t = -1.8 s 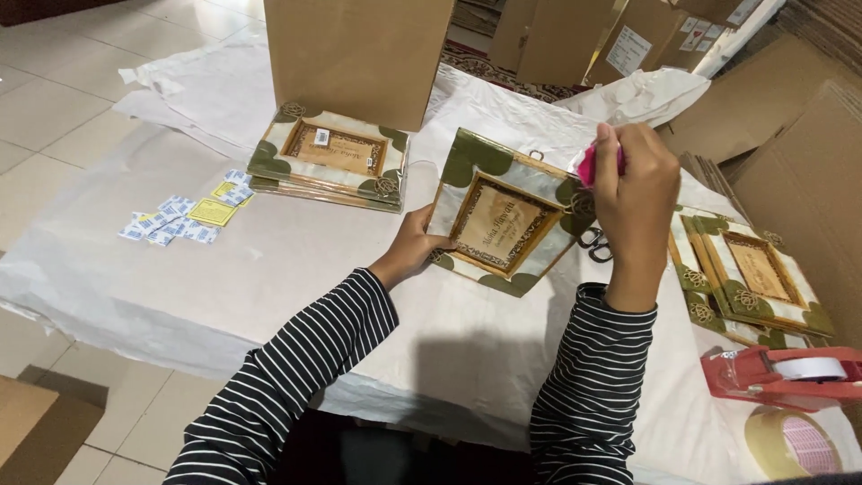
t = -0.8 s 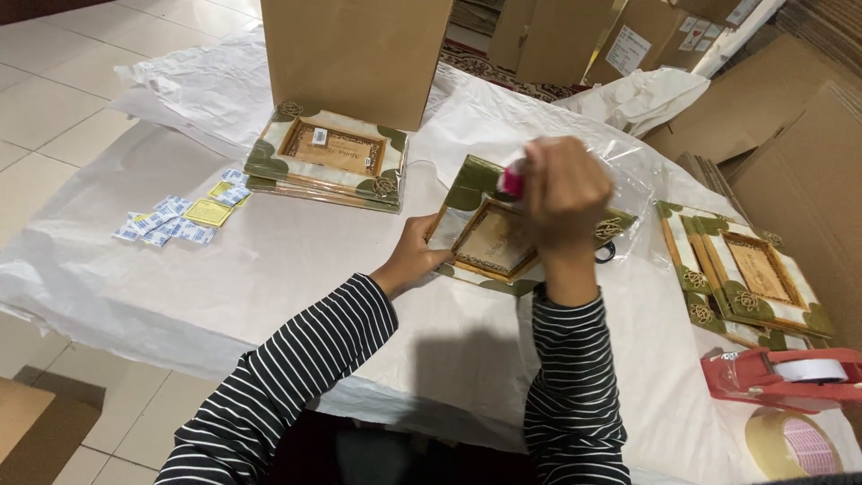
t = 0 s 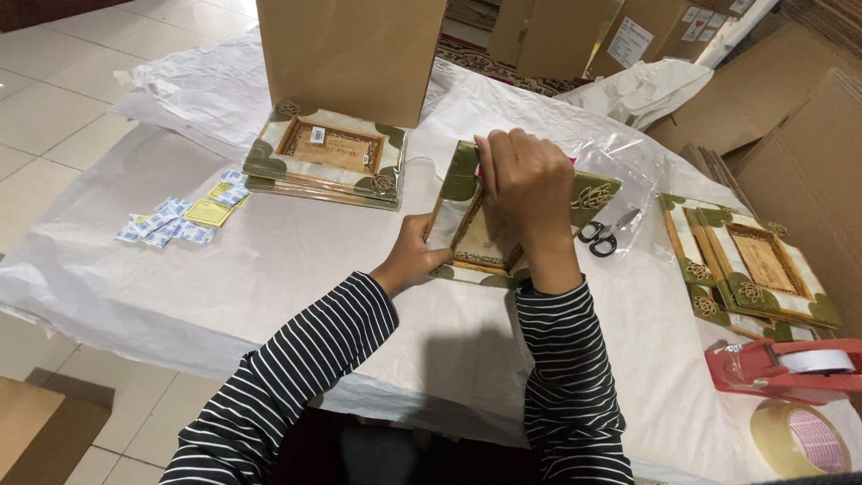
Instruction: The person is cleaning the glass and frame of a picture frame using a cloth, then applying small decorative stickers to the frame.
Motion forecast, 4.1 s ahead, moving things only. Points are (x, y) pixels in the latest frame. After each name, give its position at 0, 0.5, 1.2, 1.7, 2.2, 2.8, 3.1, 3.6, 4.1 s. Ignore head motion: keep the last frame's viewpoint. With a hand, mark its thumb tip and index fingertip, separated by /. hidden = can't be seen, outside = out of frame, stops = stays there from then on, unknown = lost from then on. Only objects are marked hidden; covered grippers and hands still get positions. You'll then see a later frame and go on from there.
pink multicolored cloth: (525, 159) (526, 164) (608, 179) (528, 183) (548, 181) (570, 157) (532, 170) (544, 176) (545, 163)
right hand: (477, 137)/(496, 152) (534, 129)/(536, 146) (564, 169)/(587, 167) (500, 177)/(519, 186) (521, 159)/(525, 172) (555, 137)/(574, 134) (501, 160)/(527, 164) (516, 157)/(534, 194) (527, 159)/(539, 144)

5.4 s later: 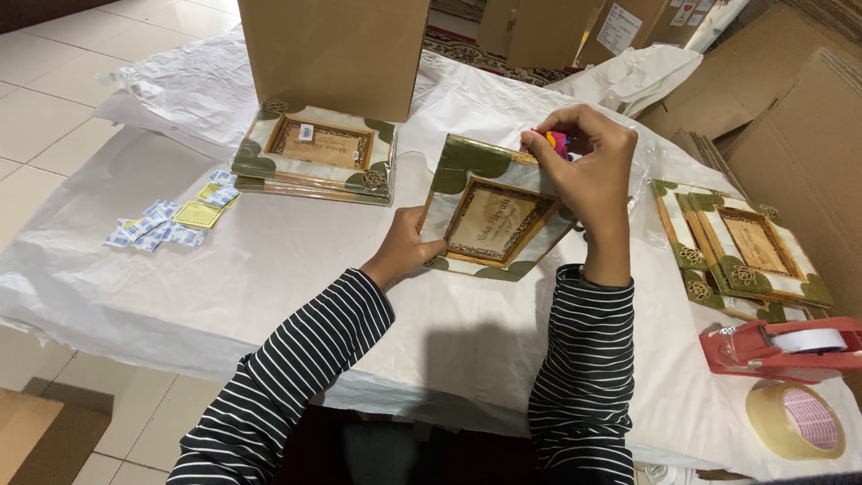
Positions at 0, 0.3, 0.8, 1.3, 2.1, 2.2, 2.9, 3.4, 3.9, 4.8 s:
green and white picture frame: (500, 213) (500, 209) (495, 200) (477, 197) (477, 199) (478, 199) (478, 198) (478, 194) (477, 196) (472, 189)
pink multicolored cloth: (554, 143) (554, 136) (578, 138) (567, 128) (548, 139) (550, 139) (544, 147) (541, 185) (508, 145) (414, 218)
left hand: (454, 244)/(443, 240) (454, 242)/(445, 240) (446, 206)/(446, 213) (432, 194)/(413, 224) (435, 198)/(424, 221) (435, 199)/(424, 223) (436, 197)/(422, 220) (436, 192)/(421, 220) (430, 196)/(420, 222) (396, 214)/(423, 217)
right hand: (522, 133)/(539, 128) (527, 121)/(547, 121) (579, 112)/(588, 131) (573, 126)/(582, 119) (542, 152)/(544, 135) (548, 150)/(546, 138) (547, 157)/(539, 145) (548, 190)/(542, 182) (503, 157)/(505, 142) (407, 234)/(404, 209)

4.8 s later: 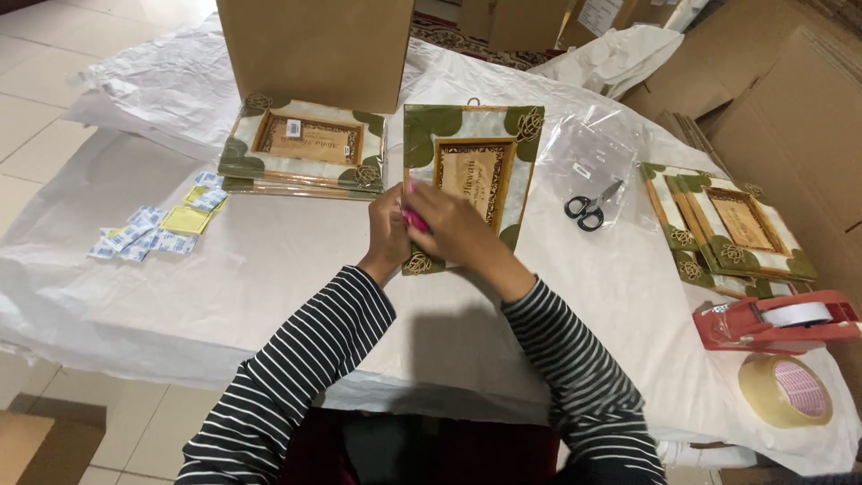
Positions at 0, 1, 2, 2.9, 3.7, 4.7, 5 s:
green and white picture frame: (471, 183) (477, 185) (493, 196) (505, 202) (502, 198) stops
pink multicolored cloth: (414, 214) (439, 257) (534, 209) (547, 199) (514, 195) (470, 246) (492, 231)
left hand: (396, 212)/(422, 213) (460, 204)/(434, 199) (471, 218)/(443, 209) (460, 225)/(438, 221) (461, 218)/(442, 221) (457, 213)/(441, 221) (452, 212)/(435, 222)
right hand: (407, 230)/(403, 206) (437, 267)/(431, 253) (534, 211)/(535, 209) (527, 211)/(523, 206) (476, 228)/(494, 195) (466, 254)/(468, 254) (497, 232)/(498, 228)

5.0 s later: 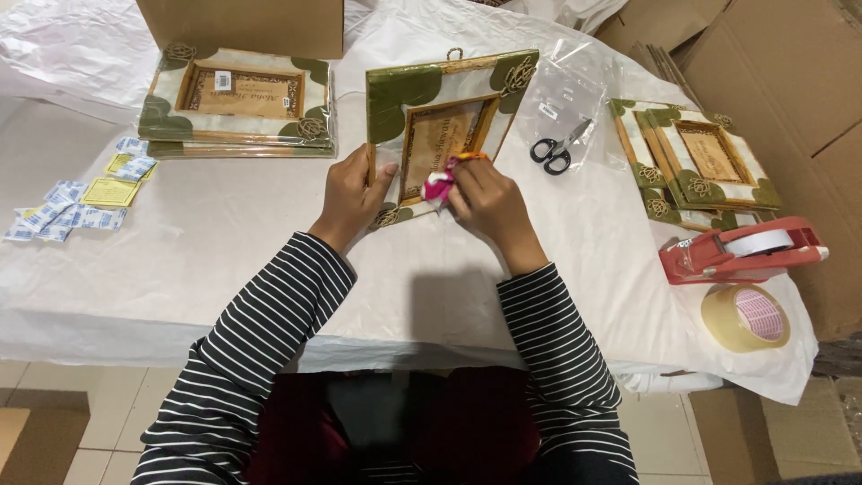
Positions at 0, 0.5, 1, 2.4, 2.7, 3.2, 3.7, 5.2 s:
green and white picture frame: (446, 139) (444, 135) (442, 132) (434, 125) (437, 126) (440, 127) (426, 123) (434, 126)
pink multicolored cloth: (446, 179) (468, 140) (430, 155) (440, 158) (440, 152) (448, 129) (421, 129) (445, 165)
right hand: (451, 179)/(452, 175) (426, 191)/(452, 135) (398, 199)/(413, 153) (399, 204)/(437, 141) (389, 199)/(439, 134) (389, 187)/(450, 113) (391, 184)/(397, 133) (451, 159)/(445, 158)

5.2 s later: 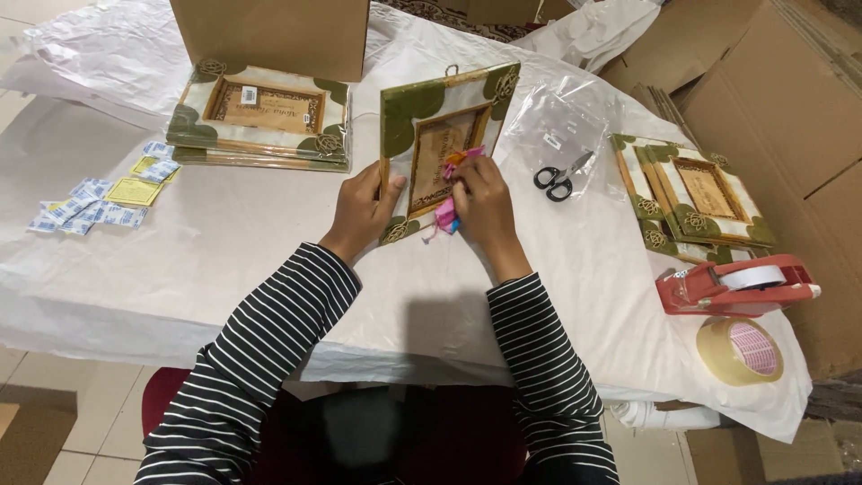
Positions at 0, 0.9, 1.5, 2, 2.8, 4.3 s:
pink multicolored cloth: (454, 186) (453, 173) (426, 192) (453, 175) (480, 158) (472, 173)
right hand: (459, 180)/(454, 179) (464, 169)/(466, 161) (434, 186)/(429, 187) (469, 174)/(470, 159) (473, 169)/(473, 162) (471, 176)/(470, 166)

